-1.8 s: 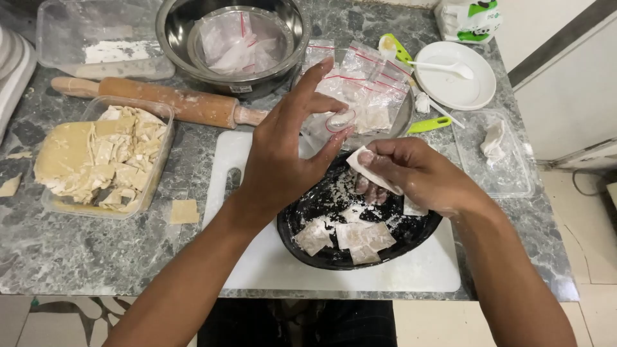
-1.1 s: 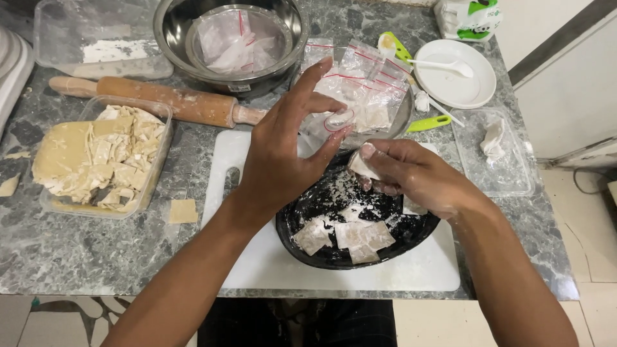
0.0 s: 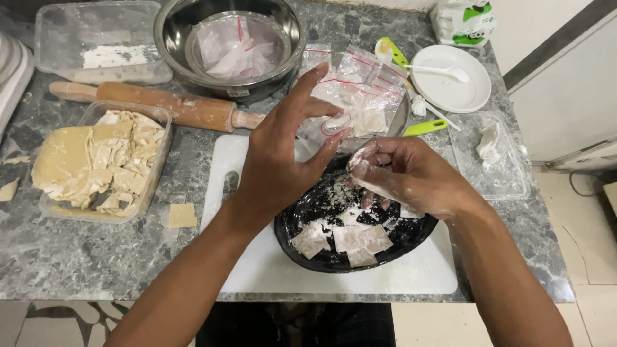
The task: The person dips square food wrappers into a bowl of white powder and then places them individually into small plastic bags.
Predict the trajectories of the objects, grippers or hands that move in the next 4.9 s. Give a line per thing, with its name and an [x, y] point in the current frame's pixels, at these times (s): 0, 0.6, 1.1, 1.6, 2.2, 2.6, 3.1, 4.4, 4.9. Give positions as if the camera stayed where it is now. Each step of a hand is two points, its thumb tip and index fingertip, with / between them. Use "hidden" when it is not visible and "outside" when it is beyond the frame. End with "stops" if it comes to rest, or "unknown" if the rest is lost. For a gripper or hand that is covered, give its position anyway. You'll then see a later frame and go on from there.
floured square dough wrapper: [369, 183] [367, 184] [368, 174] [361, 165] [400, 126] [391, 122] [363, 127] [348, 147] [343, 151]
small clear zip bag with red stripe: [319, 133] [318, 132] [318, 133] [320, 134] [328, 131] [335, 132] [332, 126] [345, 146] [347, 147]
left hand: [346, 131]/[320, 74] [348, 133]/[321, 75] [348, 133]/[318, 76] [350, 139]/[315, 77] [350, 146]/[329, 82] [354, 154]/[333, 86] [344, 145]/[340, 87] [361, 164]/[365, 106] [370, 170]/[352, 90]
right hand: [355, 174]/[340, 161] [352, 168]/[365, 190] [361, 161]/[358, 162] [358, 163]/[374, 175] [414, 107]/[418, 113] [412, 122]/[420, 109] [375, 132]/[378, 129] [361, 145]/[360, 146] [382, 140]/[366, 142]

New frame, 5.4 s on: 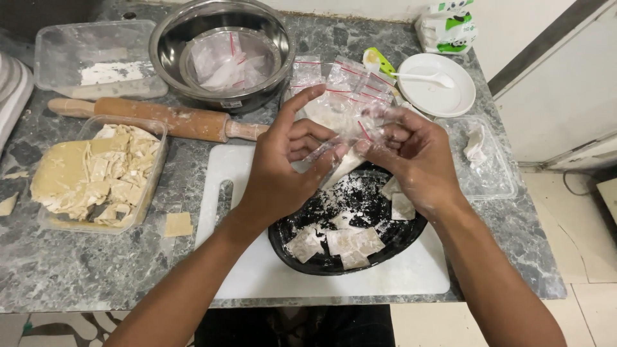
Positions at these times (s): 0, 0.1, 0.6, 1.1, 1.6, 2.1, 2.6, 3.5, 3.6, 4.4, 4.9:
floured square dough wrapper: [345, 165] [355, 164] [424, 110] [360, 119] [354, 126] stops
small clear zip bag with red stripe: [345, 154] [353, 153] [420, 102] [365, 107] stops
floured square dough wrapper: [391, 188] [391, 188] [391, 188] [391, 188] [391, 188] [390, 192] [377, 181] [350, 199] stops
small clear zip bag with red stripe: hidden hidden hidden hidden hidden hidden hidden hidden hidden [202, 14] [319, 66]
left hand: [345, 152]/[321, 88] [349, 158]/[323, 89] [286, 109]/[250, 68] [277, 99]/[250, 67] [285, 105]/[265, 75] [291, 108]/[268, 78] [298, 112]/[279, 80] [327, 144]/[321, 146] [329, 144]/[317, 150] [314, 128]/[311, 114] [291, 109]/[261, 62]
right hand: [359, 153]/[365, 118] [367, 146]/[371, 128] [444, 76]/[463, 76] [355, 84]/[357, 67] [392, 191]/[382, 180] [406, 201]/[401, 197] [377, 175]/[386, 188] [286, 57]/[282, 55] [248, 50]/[236, 48] [232, 38]/[223, 29] [388, 114]/[364, 73]

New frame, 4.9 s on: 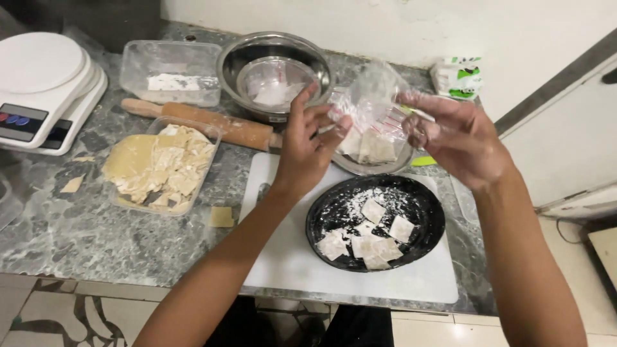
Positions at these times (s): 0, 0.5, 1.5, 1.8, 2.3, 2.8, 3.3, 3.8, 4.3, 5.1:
small clear zip bag with red stripe: [374, 94] [373, 153] [367, 158] [368, 158] [370, 157] [370, 157] [375, 159] [387, 169] [392, 174] [394, 179]
left hand: [346, 124]/[319, 87] [370, 161]/[348, 115] [379, 162]/[352, 113] [380, 161]/[356, 114] [380, 159]/[355, 114] [381, 160]/[357, 113] [385, 162]/[363, 116] [390, 192]/[402, 147] [387, 198]/[405, 157] [386, 183]/[408, 159]
right hand: [425, 135]/[409, 103] [410, 151]/[405, 134] [391, 170]/[386, 172] [390, 175]/[387, 170] [396, 168]/[391, 170] [394, 169]/[389, 164] [397, 165]/[394, 167] [395, 169]/[396, 170] [394, 176]/[397, 178] [391, 176]/[388, 180]

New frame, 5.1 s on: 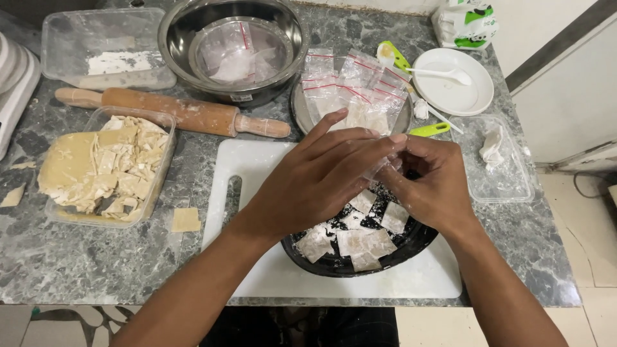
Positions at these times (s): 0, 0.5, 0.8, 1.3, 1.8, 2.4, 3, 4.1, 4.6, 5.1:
floured square dough wrapper: [363, 201] [363, 201] [363, 201] [361, 202] [356, 196] [360, 187] [356, 188] [373, 167] [361, 188] [379, 175]
small clear zip bag with red stripe: [380, 167] [383, 153] [377, 157] [351, 142] [351, 145] [348, 145] [344, 145] [334, 142] stops
left hand: [371, 171]/[392, 145] [380, 180]/[406, 162] [376, 180]/[373, 141] [365, 157]/[349, 111] [366, 159]/[352, 109] [367, 156]/[354, 104] [363, 153]/[349, 102] [358, 150]/[333, 101] [351, 147]/[328, 97] [357, 151]/[337, 105]
right hand: [378, 160]/[374, 166] [383, 161]/[379, 167] [387, 162]/[384, 143] [355, 214]/[368, 200] [355, 200]/[361, 200] [359, 185]/[371, 196] [348, 197]/[374, 210] [368, 164]/[360, 181] [356, 195]/[355, 184] [373, 173]/[378, 169]

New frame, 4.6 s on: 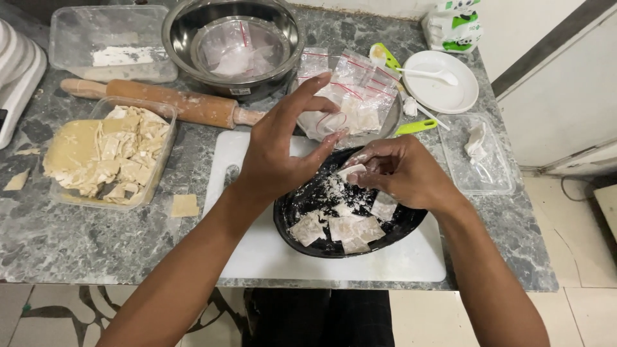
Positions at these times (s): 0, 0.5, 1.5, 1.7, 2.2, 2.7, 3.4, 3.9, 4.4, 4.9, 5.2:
floured square dough wrapper: [352, 173] [368, 160] [343, 167] [346, 177] [335, 165] [324, 188] [301, 205] [387, 164] [381, 154] [374, 175] [344, 183]
small clear zip bag with red stripe: [324, 124] [327, 125] [323, 125] [324, 122] [323, 125] [313, 120] [312, 119] [318, 121] [326, 126] stops
left hand: [342, 133]/[322, 82] [348, 136]/[330, 90] [347, 132]/[331, 83] [346, 132]/[329, 83] [342, 128]/[326, 75] [333, 120]/[314, 70] [333, 121]/[312, 69] [341, 126]/[316, 72] [343, 131]/[323, 80] stops
right hand: [348, 182]/[347, 172] [363, 160]/[369, 156] [349, 170]/[342, 163] [347, 185]/[336, 178] [339, 168]/[337, 164] [327, 191]/[325, 191] [308, 200]/[302, 208] [402, 162]/[413, 179] [384, 154]/[397, 169] [382, 175]/[390, 188] [343, 185]/[335, 182]

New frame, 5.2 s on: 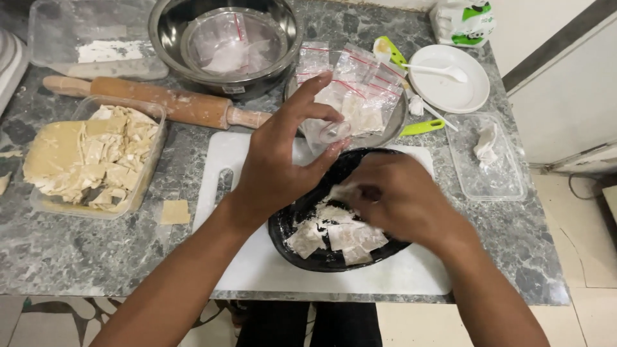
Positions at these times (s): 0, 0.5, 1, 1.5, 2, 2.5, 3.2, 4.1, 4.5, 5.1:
floured square dough wrapper: [343, 193] [330, 204] [330, 213] [329, 215] [332, 177] [338, 198] [341, 204] [356, 185] stops
right hand: [342, 194]/[334, 191] [325, 206]/[324, 202] [321, 218]/[330, 211] [317, 235]/[316, 207] [345, 181]/[339, 176] [346, 192]/[341, 189] [339, 205]/[347, 190] [341, 186]/[343, 188] [346, 182]/[345, 195] [345, 186]/[344, 185]

